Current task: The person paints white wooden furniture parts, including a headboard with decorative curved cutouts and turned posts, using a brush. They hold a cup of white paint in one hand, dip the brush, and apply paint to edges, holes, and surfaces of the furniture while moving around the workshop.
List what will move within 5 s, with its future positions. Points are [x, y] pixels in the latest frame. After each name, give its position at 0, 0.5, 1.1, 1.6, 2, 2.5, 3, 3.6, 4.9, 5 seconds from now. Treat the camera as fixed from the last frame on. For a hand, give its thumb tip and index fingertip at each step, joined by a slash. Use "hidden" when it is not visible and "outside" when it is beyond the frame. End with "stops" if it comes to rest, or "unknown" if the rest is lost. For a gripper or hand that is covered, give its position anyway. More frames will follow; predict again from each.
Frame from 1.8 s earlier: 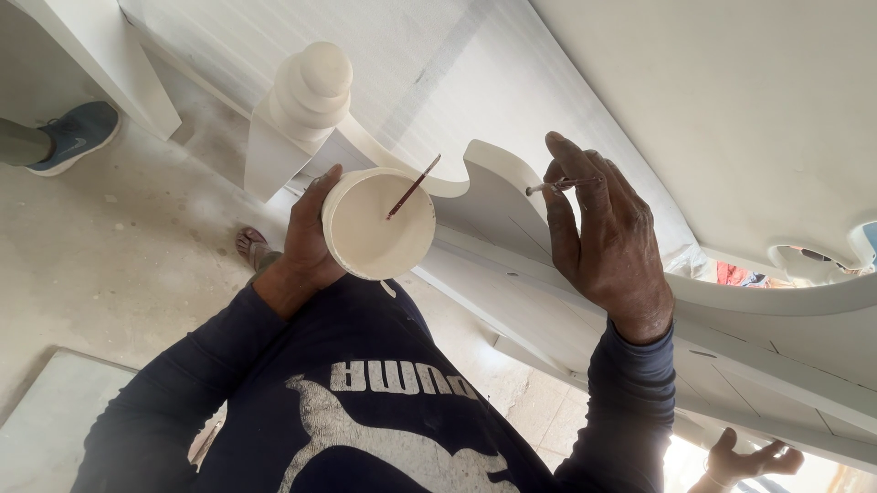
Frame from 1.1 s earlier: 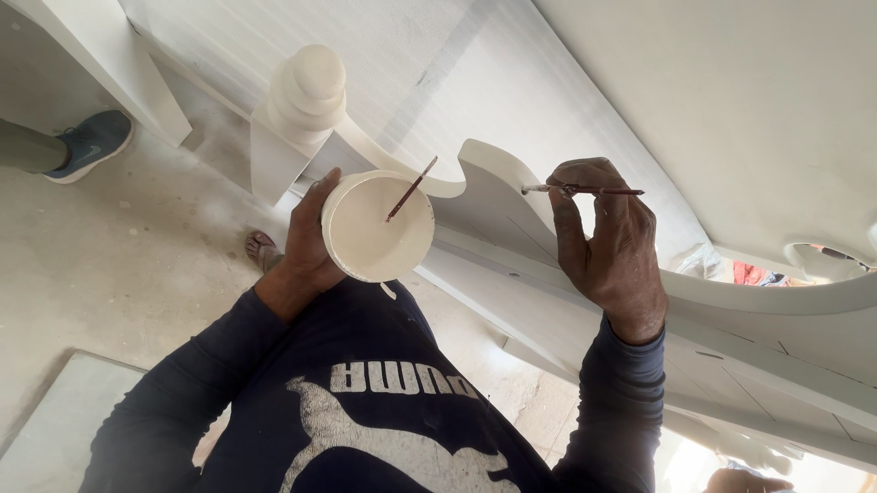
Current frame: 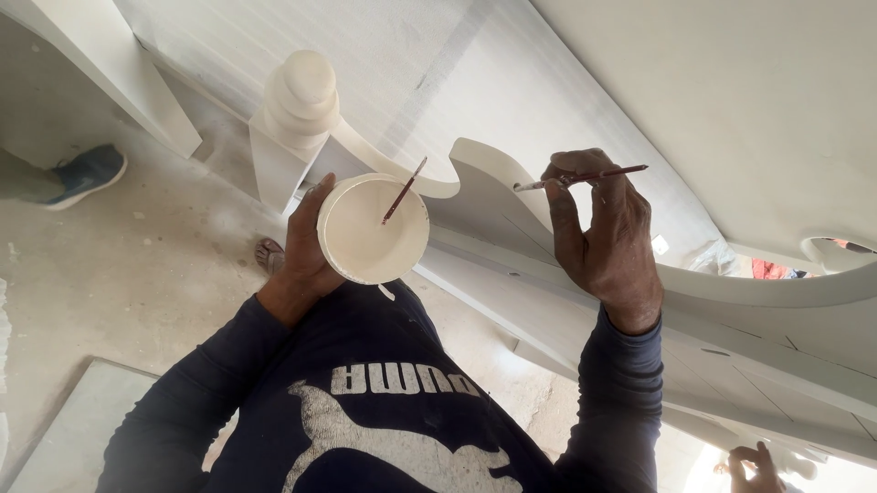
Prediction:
white paint cup: [373, 229] [375, 229] [370, 232] [328, 235] [280, 253] [390, 318] [514, 405] [549, 423] [598, 443] [599, 448]
long maroon paintbrush: [581, 177] [586, 175] [655, 174] [493, 167] [450, 290] [502, 387] [565, 439] [527, 457] outside outside
thin maroon paintbrush with white-stained end: [404, 190] [405, 192] [400, 194] [356, 194] [311, 208] [427, 291] [542, 384] [573, 421] [620, 423] [620, 428]
left hand: [326, 178]/[372, 183] [327, 180]/[372, 184] [323, 183]/[370, 189] [284, 182]/[345, 175] [249, 195]/[322, 203] [395, 259]/[441, 293] [526, 379]/[549, 386] [577, 389]/[579, 420] [601, 409]/[614, 416] [602, 413]/[616, 419]
right hand: [553, 180]/[563, 162] [558, 178]/[569, 157] [634, 228]/[638, 212] [472, 214]/[511, 192] [436, 319]/[433, 316] [487, 392]/[498, 383] [556, 438]/[572, 431] [523, 451]/[537, 448] [804, 454]/outside [794, 459]/outside

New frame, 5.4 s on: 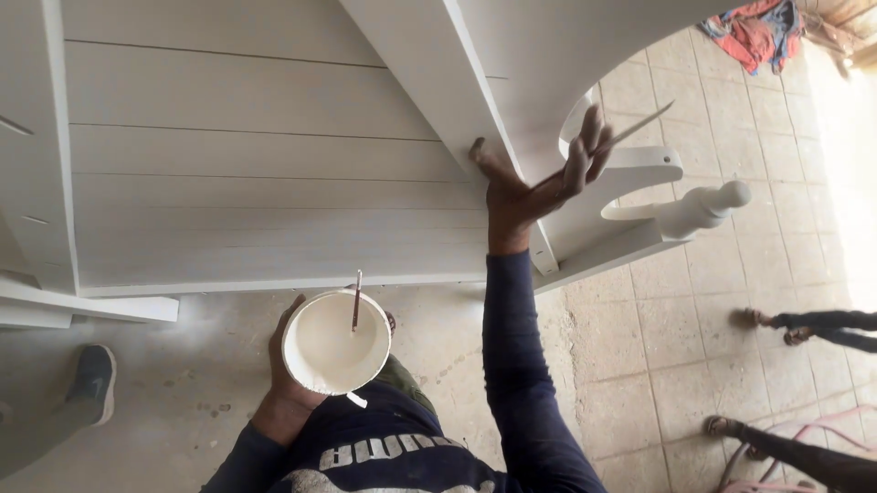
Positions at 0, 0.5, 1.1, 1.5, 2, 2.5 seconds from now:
white paint cup: [336, 342] [347, 372] [393, 455] [413, 454] [436, 447] [462, 446]
long maroon paintbrush: [619, 137] [488, 320] [555, 294] [615, 270] [610, 210] [585, 253]
thin maroon paintbrush with white-stained end: [356, 301] [368, 330] [414, 415] [426, 410] [437, 401] [464, 401]
left hand: [297, 302]/[343, 297] [308, 339]/[343, 331] [358, 415]/[394, 415] [373, 423]/[409, 411] [389, 433]/[419, 411] [417, 434]/[449, 404]
right hand: [476, 152]/[581, 141] [436, 340]/[484, 311] [500, 436]/[514, 436] [534, 275]/[585, 273] [525, 224]/[585, 209] [513, 288]/[565, 261]

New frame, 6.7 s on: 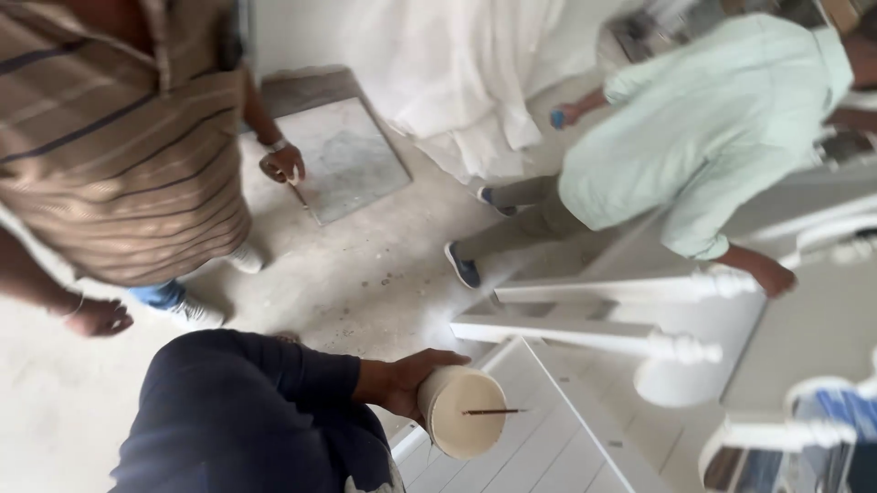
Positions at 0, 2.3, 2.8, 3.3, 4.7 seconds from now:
white paint cup: [463, 411] [446, 398] [434, 419] [420, 451] outside
thin maroon paintbrush with white-stained end: [492, 411] [477, 397] [464, 423] [452, 464] outside
left hand: [465, 356]/[473, 394] [450, 345]/[455, 381] [453, 366]/[455, 401] [451, 405]/[446, 444] [214, 486]/outside

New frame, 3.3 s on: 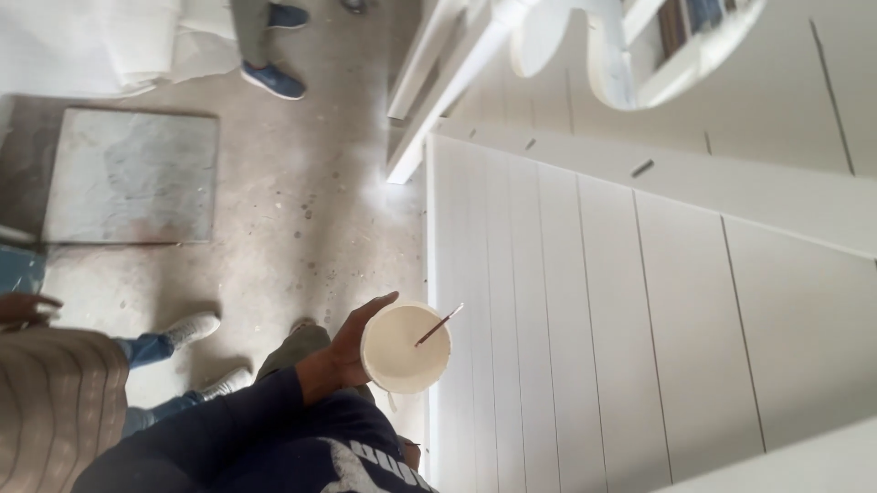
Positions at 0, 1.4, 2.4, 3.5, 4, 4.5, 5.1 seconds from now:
white paint cup: [406, 346] outside outside outside outside outside outside
thin maroon paintbrush with white-stained end: [437, 326] outside outside outside outside outside outside
left hand: [392, 294]/[421, 318] outside outside outside outside outside outside

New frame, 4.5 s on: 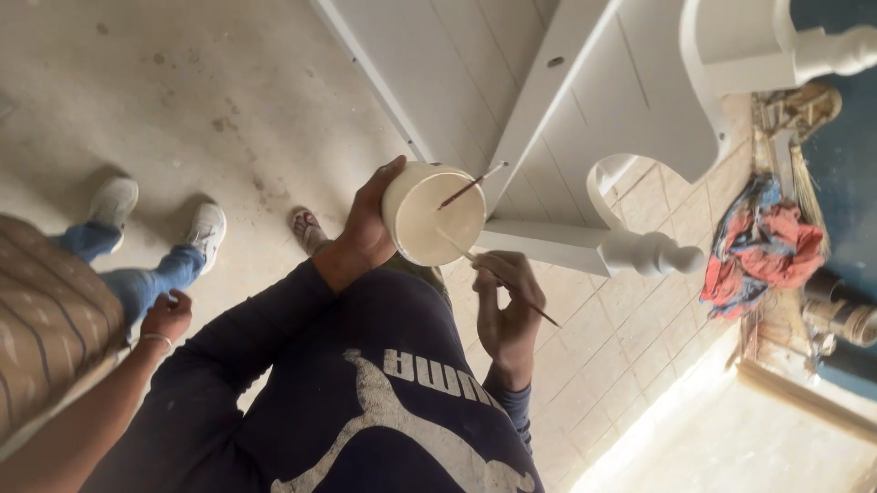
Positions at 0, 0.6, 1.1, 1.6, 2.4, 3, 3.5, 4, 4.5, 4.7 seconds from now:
white paint cup: [434, 214] [495, 175] [577, 163] [629, 162] [597, 140] [586, 128] stops
long maroon paintbrush: [499, 278] [581, 228] [693, 220] [763, 197] [876, 141] [832, 136] [819, 131] [800, 137] stops
thin maroon paintbrush with white-stained end: [470, 186] [525, 146] [615, 139] [683, 146] [642, 125] [631, 112] [629, 106] stops
left hand: [396, 160]/[438, 169] [472, 115]/[509, 127] [556, 104]/[583, 132] [613, 91]/[629, 122] [579, 73]/[601, 103] [565, 65]/[588, 89] [562, 61]/[582, 86] stops
right hand: [480, 271]/[479, 262] [560, 224]/[552, 220] [684, 213]/[663, 209] [764, 183]/[730, 193] [861, 118]/[829, 131] [802, 119]/[805, 129] [789, 118]/[804, 116] [775, 116]/[783, 118] [774, 116]/[785, 119] [782, 116]/[790, 121]

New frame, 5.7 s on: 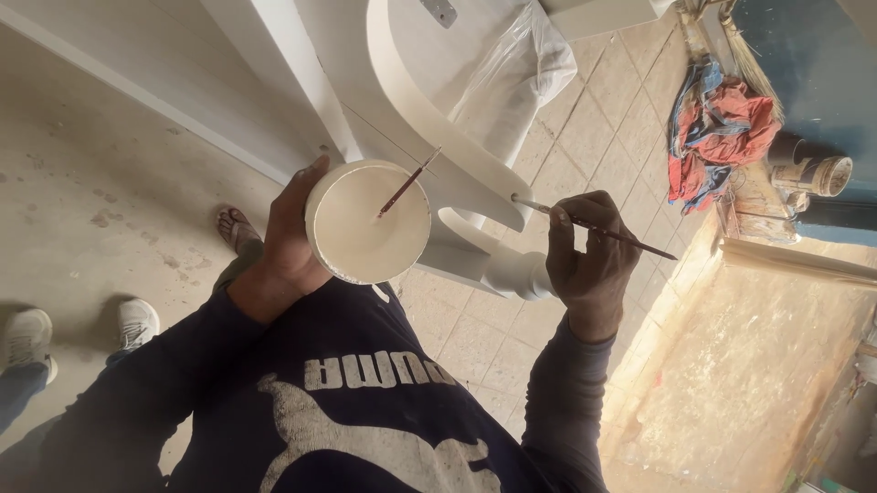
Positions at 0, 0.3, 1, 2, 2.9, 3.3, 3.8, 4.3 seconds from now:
white paint cup: [369, 222] [369, 226] [366, 233] [364, 240] [358, 243] [361, 248] stops
long maroon paintbrush: [593, 227] [595, 233] [599, 235] [599, 215] [602, 226] [602, 204] [599, 211] [603, 213]
thin maroon paintbrush with white-stained end: [408, 182] [409, 186] [403, 190] [396, 196] [383, 194] [386, 198] [386, 204] [385, 206]
left hand: [314, 162]/[360, 180] [320, 166]/[369, 179] [314, 178]/[358, 185] [318, 189]/[366, 189] [309, 200]/[356, 192] [315, 207]/[359, 199] [314, 212]/[358, 202] [313, 217]/[358, 206]
right hand: [561, 205]/[570, 213] [560, 206]/[570, 212] [561, 210]/[575, 213] [556, 199]/[577, 196] [555, 212]/[579, 206] [554, 201]/[579, 191] [556, 208]/[576, 199] [556, 206]/[579, 200]

